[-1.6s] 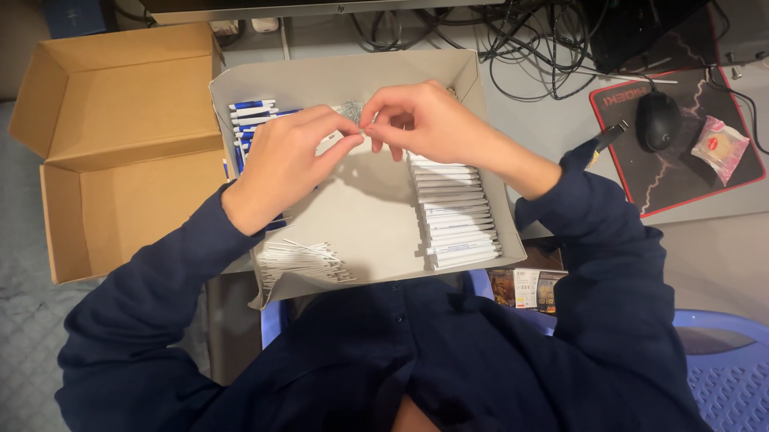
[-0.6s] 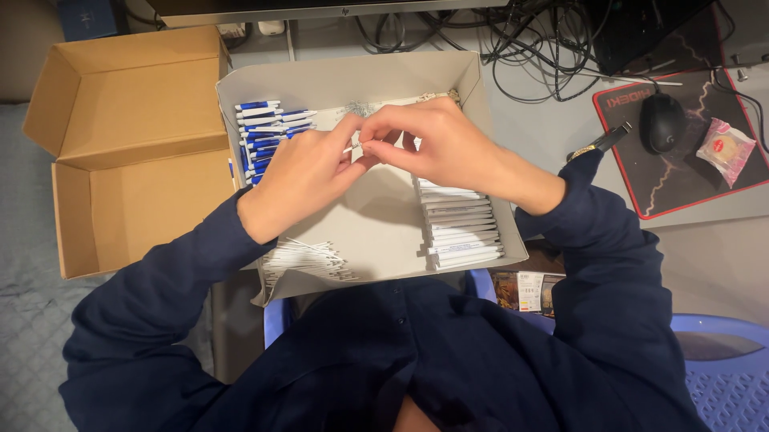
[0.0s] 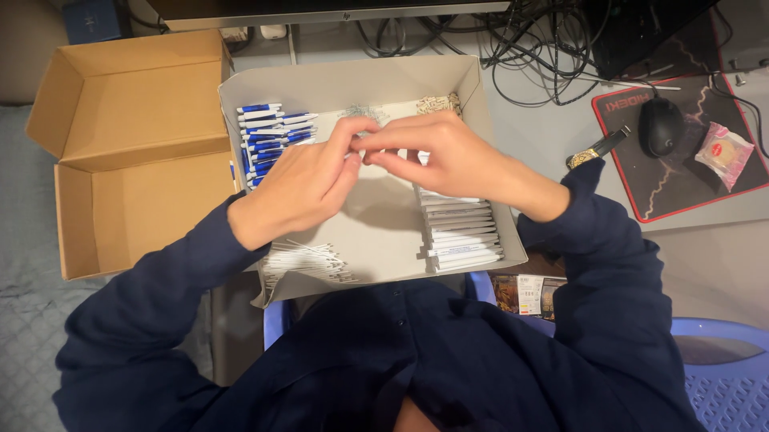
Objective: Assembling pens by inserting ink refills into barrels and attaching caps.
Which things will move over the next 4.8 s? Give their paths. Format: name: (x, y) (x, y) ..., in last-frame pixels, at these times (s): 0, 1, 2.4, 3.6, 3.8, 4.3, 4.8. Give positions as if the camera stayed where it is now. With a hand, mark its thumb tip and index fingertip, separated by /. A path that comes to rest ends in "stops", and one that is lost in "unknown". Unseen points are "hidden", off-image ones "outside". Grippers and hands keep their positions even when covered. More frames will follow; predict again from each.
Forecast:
thin white ink refill: (357, 152) (311, 183) (332, 189) (380, 193) hidden hidden hidden
small metal spring: hidden (322, 183) (338, 189) hidden hidden hidden hidden
white pen barrel: hidden (464, 264) (463, 247) (412, 190) (410, 194) (387, 203) (369, 209)
left hand: (349, 162)/(370, 137) (310, 190)/(310, 180) (320, 188)/(324, 193) (370, 193)/(376, 188) (372, 203)/(380, 195) (361, 197)/(359, 195) (366, 207)/(380, 197)
right hand: (376, 154)/(353, 153) (443, 265)/(440, 264) (456, 253)/(450, 254) (395, 202)/(413, 187) (388, 207)/(411, 188) (432, 108)/(427, 106) (442, 111)/(438, 122)

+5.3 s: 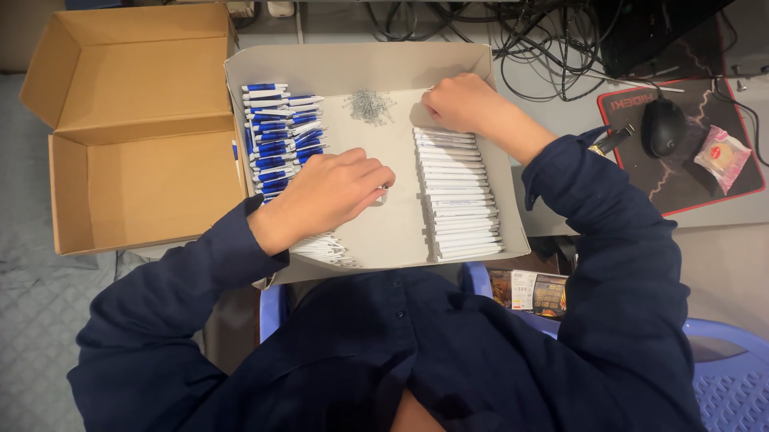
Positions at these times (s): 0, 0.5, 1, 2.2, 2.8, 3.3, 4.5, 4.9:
white pen barrel: (381, 194) (384, 192) (387, 198) (386, 196) (385, 190) (385, 192) (414, 169) (414, 170)
small beige clicker piece: hidden hidden (392, 186) (386, 188) (385, 179) (385, 181) (393, 164) (387, 168)
blue and white pen cap: hidden hidden hidden hidden hidden hidden (338, 158) (356, 169)
left hand: (381, 189)/(377, 186) (386, 189)/(381, 190) (380, 193)/(381, 189) (378, 196)/(376, 190) (314, 177)/(317, 169) (309, 175)/(309, 174) (352, 165)/(355, 153) (366, 175)/(369, 164)
right hand: (442, 105)/(445, 116) (402, 159)/(407, 162) (399, 184)/(399, 186) (394, 191)/(391, 192) (395, 179)/(399, 183) (394, 183)/(395, 184) (400, 172)/(391, 167) (398, 171)/(385, 166)

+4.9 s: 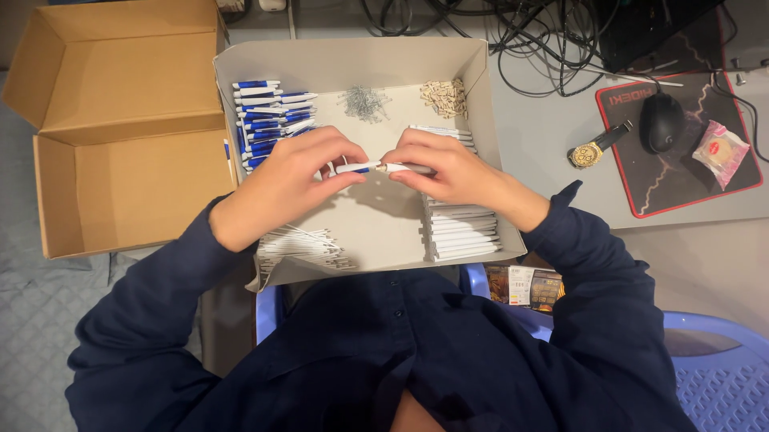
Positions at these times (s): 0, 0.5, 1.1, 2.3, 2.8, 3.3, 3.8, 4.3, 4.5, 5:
white pen barrel: (410, 169) (408, 177) (406, 183) (408, 198) stops
blue and white pen cap: (350, 169) (361, 178) (359, 185) (354, 202) (356, 201) (356, 206) (360, 207) stops
left hand: (360, 176)/(363, 164) (371, 183)/(376, 174) (377, 192)/(383, 180) (356, 209)/(369, 197) (355, 206)/(369, 199) (360, 212)/(374, 198) (364, 215)/(380, 199) (366, 214)/(378, 202) (365, 214)/(376, 204) (363, 211)/(373, 208)
right hand: (393, 171)/(380, 166) (388, 183)/(379, 175) (393, 188)/(396, 179) (427, 201)/(422, 203) (427, 200)/(416, 200) (421, 205)/(414, 207) (423, 205)/(431, 216) (421, 201)/(432, 216) (422, 210)/(421, 202) (428, 205)/(429, 200)

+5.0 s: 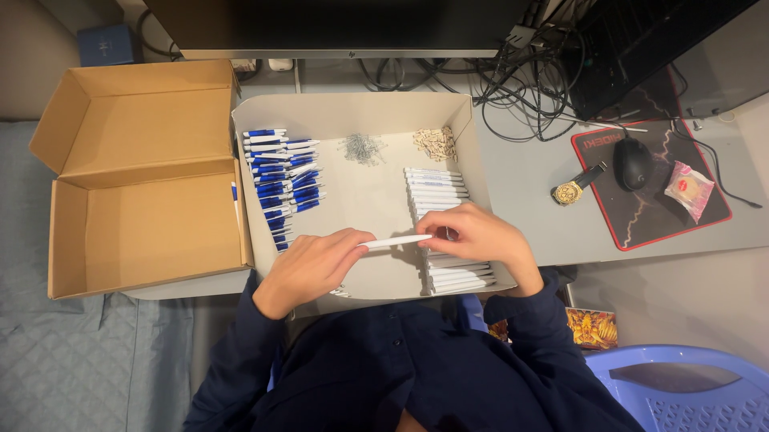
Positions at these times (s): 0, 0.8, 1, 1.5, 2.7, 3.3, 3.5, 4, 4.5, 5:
left hand: (363, 249)/(371, 246) (368, 253)/(377, 244) (368, 258)/(379, 242) (365, 256)/(374, 240) (362, 250)/(361, 251) (367, 249)/(367, 252) (367, 259)/(373, 245) (365, 251)/(368, 246) (364, 243)/(356, 256) (366, 256)/(370, 243)
right hand: (423, 242)/(425, 238) (417, 242)/(411, 247) (417, 242)/(417, 250) (419, 240)/(431, 255) (419, 245)/(417, 242) (417, 239)/(428, 252) (418, 239)/(432, 254) (417, 243)/(419, 244) (420, 239)/(418, 245) (421, 234)/(432, 251)

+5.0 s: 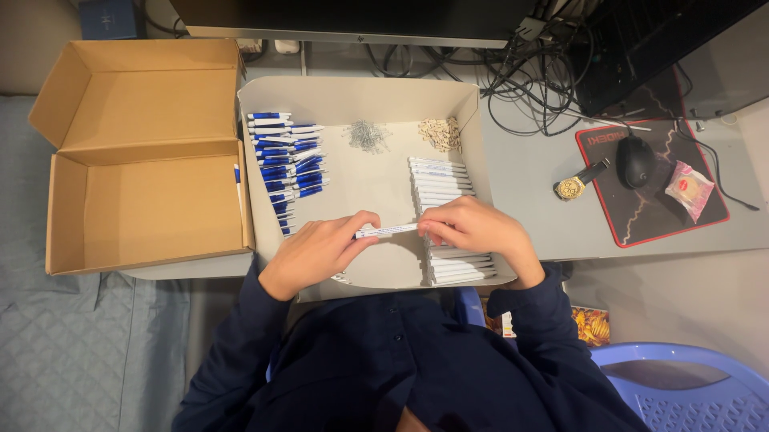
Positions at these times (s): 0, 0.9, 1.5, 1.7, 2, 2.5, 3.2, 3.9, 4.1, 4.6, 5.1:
left hand: (370, 241)/(374, 229) (368, 231)/(365, 238) (372, 236)/(365, 241) (370, 243)/(370, 237) (372, 244)/(374, 231) (372, 243)/(376, 232) (372, 235)/(365, 241) (371, 234)/(360, 247) (374, 245)/(370, 239) stops
right hand: (424, 222)/(435, 239) (419, 230)/(432, 243) (419, 230)/(441, 245) (421, 230)/(442, 246) (422, 230)/(444, 249) (420, 229)/(443, 248) (423, 233)/(419, 236) (420, 233)/(438, 249) (417, 234)/(442, 252) (421, 234)/(439, 250) (421, 240)/(413, 244)

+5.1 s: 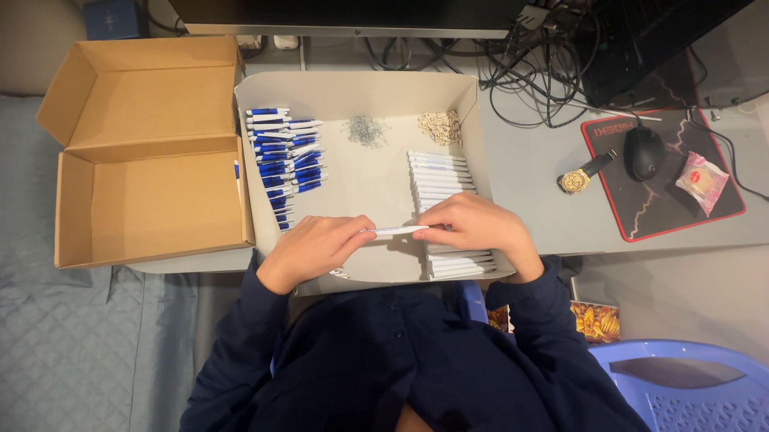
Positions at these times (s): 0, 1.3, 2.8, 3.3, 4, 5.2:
white pen barrel: (400, 230) (398, 230) (398, 231) (397, 231) (397, 232) (151, 188)
blue and white pen cap: hidden hidden (357, 234) (364, 231) (357, 234) (98, 139)
left hand: (366, 234)/(365, 238) (370, 235)/(367, 236) (371, 240)/(375, 229) (370, 235)/(367, 236) (372, 242)/(373, 229) (123, 143)/(110, 141)
right hand: (418, 234)/(410, 238) (415, 231)/(437, 245) (420, 229)/(429, 243) (415, 230)/(437, 244) (421, 231)/(416, 241) (419, 229)/(416, 235)

